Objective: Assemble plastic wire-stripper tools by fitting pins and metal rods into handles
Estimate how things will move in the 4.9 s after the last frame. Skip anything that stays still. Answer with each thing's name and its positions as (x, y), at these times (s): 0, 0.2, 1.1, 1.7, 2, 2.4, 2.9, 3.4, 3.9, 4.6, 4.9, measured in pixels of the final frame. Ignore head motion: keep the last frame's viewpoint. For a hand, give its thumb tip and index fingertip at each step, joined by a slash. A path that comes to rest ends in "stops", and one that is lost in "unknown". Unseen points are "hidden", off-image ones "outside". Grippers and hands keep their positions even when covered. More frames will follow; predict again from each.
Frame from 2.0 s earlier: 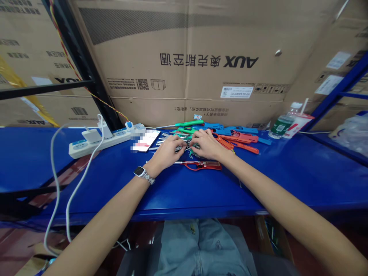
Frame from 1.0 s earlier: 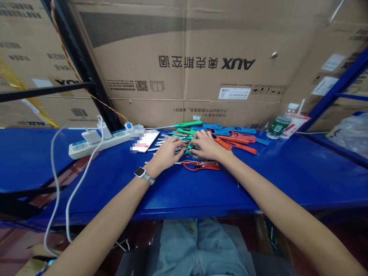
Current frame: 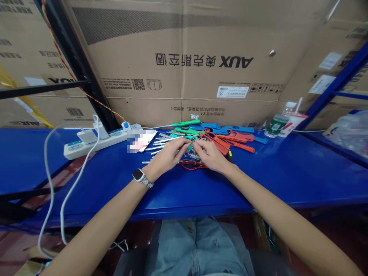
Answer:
green plastic trigger: (190, 146) (193, 146) (190, 164) (193, 164) (192, 163) (195, 162) (193, 162) hidden hidden hidden hidden
left hand: (190, 146)/(195, 144) (191, 150)/(194, 143) (186, 162)/(192, 165) (188, 162)/(189, 161) (188, 162)/(188, 160) (188, 166)/(189, 169) stops
right hand: (191, 143)/(198, 154) (194, 142)/(201, 155) (198, 162)/(199, 158) (196, 162)/(198, 161) (190, 164)/(194, 163) (193, 163)/(194, 161) (193, 164)/(194, 163) (194, 162)/(195, 166) (195, 161)/(194, 164) stops

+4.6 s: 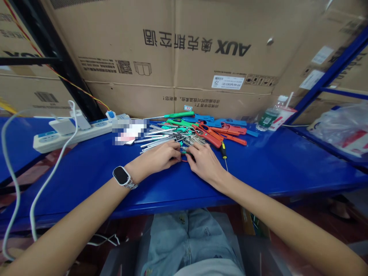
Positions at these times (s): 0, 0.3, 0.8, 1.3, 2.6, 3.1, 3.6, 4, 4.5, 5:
red handle cover shell: hidden hidden hidden hidden hidden hidden (206, 132) (203, 131) (187, 153) (189, 155)
left hand: (180, 158)/(179, 164) (180, 158)/(178, 164) (179, 159)/(178, 164) (184, 158)/(188, 151) (177, 160)/(188, 154) (185, 162)/(186, 159) (188, 152)/(189, 147) (186, 131)/(185, 135) (171, 129)/(173, 137) (177, 141)/(174, 147)
right hand: (187, 154)/(186, 155) (187, 154)/(186, 156) (185, 162)/(186, 157) (191, 159)/(187, 153) (191, 159)/(188, 155) (191, 162)/(187, 156) (204, 139)/(200, 134) (202, 135)/(202, 130) (191, 158)/(184, 150) (191, 161)/(184, 153)

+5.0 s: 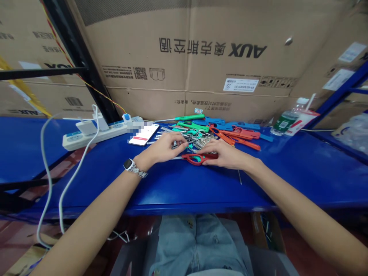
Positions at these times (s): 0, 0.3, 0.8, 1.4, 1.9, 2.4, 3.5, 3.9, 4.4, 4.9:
red handle body with metal rod: (198, 162) (198, 162) (199, 160) (199, 159) (199, 160) (199, 160) (192, 163) (192, 162) (200, 164) (162, 151)
red handle cover shell: (200, 158) (200, 158) (199, 157) (200, 156) (201, 158) (200, 158) (192, 162) (192, 161) (200, 167) (163, 156)
green plastic trigger: (197, 159) (197, 159) (198, 159) (198, 159) (196, 159) (195, 159) (195, 164) (195, 161) (194, 157) (164, 144)
left hand: (189, 144)/(185, 150) (188, 150)/(188, 151) (200, 165)/(195, 158) (199, 166)/(193, 159) (199, 166)/(196, 156) (197, 165)/(197, 156) (196, 170)/(195, 155) (198, 172)/(198, 151) (199, 136)/(199, 148) (176, 123)/(172, 133)
right hand: (202, 164)/(194, 155) (201, 165)/(195, 156) (198, 164)/(198, 158) (200, 164)/(198, 158) (199, 165)/(198, 158) (202, 164)/(199, 158) (191, 163)/(194, 160) (192, 160)/(196, 163) (194, 147)/(199, 157) (191, 130)/(193, 143)

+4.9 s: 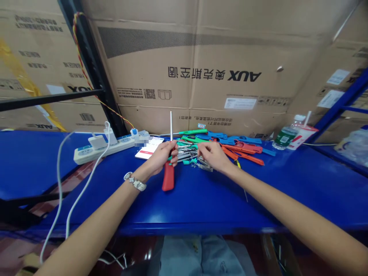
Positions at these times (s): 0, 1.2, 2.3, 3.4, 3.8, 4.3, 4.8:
red handle body with metal rod: (170, 167) (163, 170) (183, 162) (184, 160) stops
red handle cover shell: (169, 172) (160, 176) hidden hidden (148, 178) stops
green plastic collar: hidden (201, 141) (214, 151) (215, 147) (218, 149) (219, 149) (217, 147)
left hand: (182, 140)/(178, 149) (187, 149)/(181, 158) (188, 163)/(184, 169) (188, 161)/(184, 166) stops
right hand: (195, 145)/(198, 158) (199, 143)/(201, 142) (215, 147)/(212, 151) (217, 142)/(212, 144) (219, 144)/(219, 148) (219, 145)/(221, 150) (216, 146)/(216, 149)

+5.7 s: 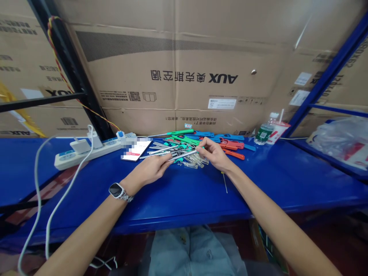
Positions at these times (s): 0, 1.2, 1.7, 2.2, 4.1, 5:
red handle body with metal rod: (171, 159) (175, 162) (173, 162) (175, 162) (178, 161) (186, 157)
red handle cover shell: hidden hidden (172, 162) (174, 164) (177, 162) (186, 159)
green plastic collar: (197, 149) (197, 154) (188, 156) hidden (187, 149) (186, 134)
left hand: (173, 161)/(169, 167) (177, 164)/(172, 169) (178, 163)/(176, 158) (173, 165)/(178, 153) (187, 168)/(174, 176) (178, 163)/(175, 169)
right hand: (196, 148)/(201, 150) (196, 146)/(205, 157) (187, 152)/(190, 154) (171, 160)/(180, 161) unknown

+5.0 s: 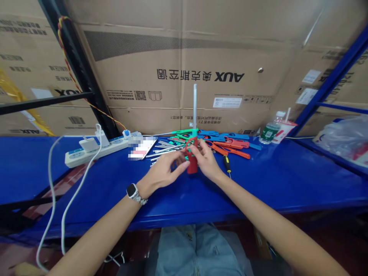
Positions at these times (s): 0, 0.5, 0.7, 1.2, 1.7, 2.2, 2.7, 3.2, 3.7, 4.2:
red handle body with metal rod: (193, 155) (188, 175) (190, 173) stops
red handle cover shell: (193, 157) (189, 175) (192, 172) stops
green plastic trigger: (188, 157) (187, 172) stops
green plastic collar: (194, 133) hidden hidden hidden (172, 178) stops
yellow and black screwdriver: (227, 164) (227, 164) (227, 164) (231, 161) (216, 142) (196, 136) (195, 142) (206, 136) stops
left hand: (186, 161)/(183, 167) (180, 167)/(177, 178) (186, 164)/(180, 176) (217, 159)/(205, 167) (204, 144)/(196, 155) (185, 151)/(185, 156) (184, 156)/(184, 160) (188, 162)/(188, 158) (188, 159)/(187, 160) (188, 158)/(187, 160)
right hand: (189, 146)/(189, 149) (186, 179)/(183, 168) (184, 179)/(181, 169) (222, 163)/(226, 153) (207, 144)/(207, 136) (187, 141)/(192, 138) (187, 147)/(191, 143) (194, 138)/(197, 132) stops

